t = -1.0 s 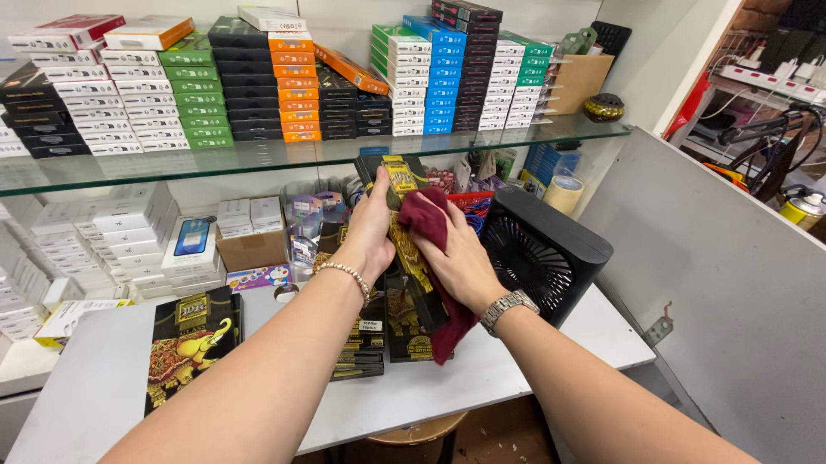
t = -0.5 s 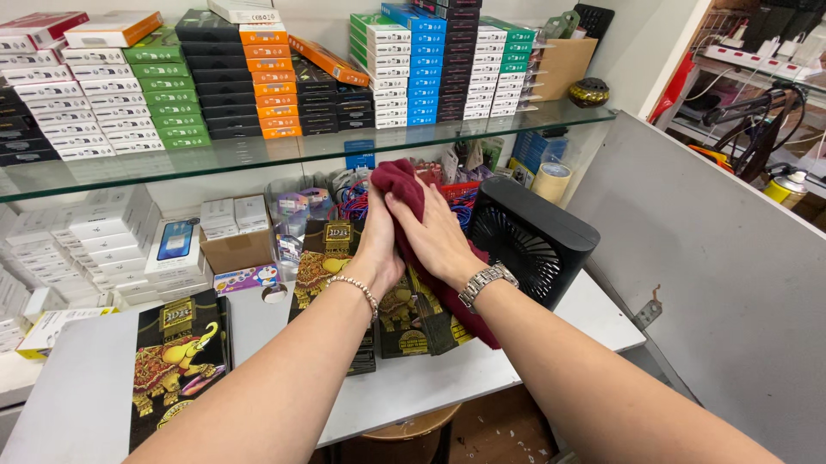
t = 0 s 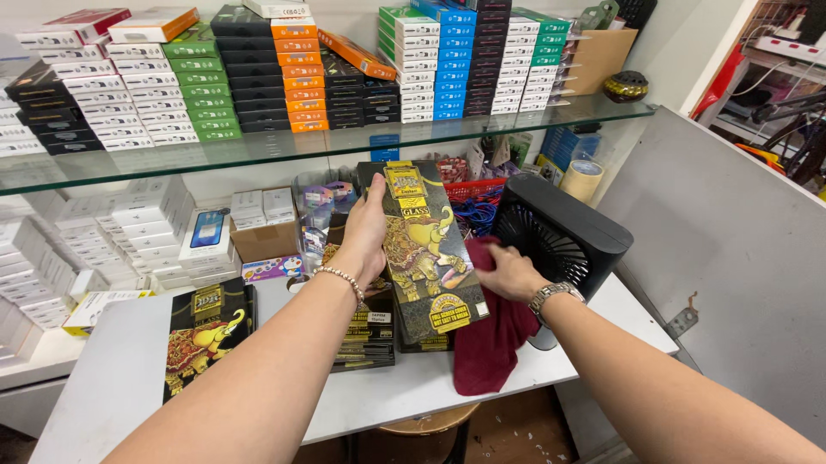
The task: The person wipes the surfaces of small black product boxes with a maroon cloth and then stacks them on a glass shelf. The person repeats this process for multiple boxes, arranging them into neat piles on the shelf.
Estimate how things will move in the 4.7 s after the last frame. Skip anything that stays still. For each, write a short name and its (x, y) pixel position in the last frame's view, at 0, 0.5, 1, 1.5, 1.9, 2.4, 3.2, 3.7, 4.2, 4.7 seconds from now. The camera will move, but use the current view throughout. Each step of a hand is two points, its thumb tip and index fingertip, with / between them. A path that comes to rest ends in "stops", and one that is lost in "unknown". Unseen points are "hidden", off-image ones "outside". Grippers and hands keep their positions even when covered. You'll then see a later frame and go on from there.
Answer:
maroon cloth: (490, 322) (469, 277) (469, 277) (469, 277) (469, 277) (469, 277) (477, 324) (472, 309) (461, 230) (432, 192)
black box with gold elephant print: (423, 251) (302, 242) (200, 306) (218, 312) (218, 330) stops
black box with gold elephant print: (419, 340) (419, 340) (419, 340) (419, 340) (419, 340) (419, 340) (442, 270) (452, 265) (481, 241) (430, 265)
left hand: (376, 175)/(396, 187) (255, 195)/(264, 208) (174, 285)/(156, 276) (202, 292)/(194, 274) (233, 262)/(219, 215) (350, 251)/(346, 211) (443, 305)/(410, 301) (457, 288)/(439, 293) (449, 218)/(448, 220) (427, 221)/(429, 202)
right hand: (468, 252)/(483, 238) (318, 208)/(316, 208) (227, 291)/(227, 280) (240, 296)/(252, 280) (259, 251)/(259, 238) (389, 238)/(376, 220) (482, 324)/(491, 290) (480, 307)/(482, 281) (454, 220)/(465, 206) (448, 165)/(450, 154)

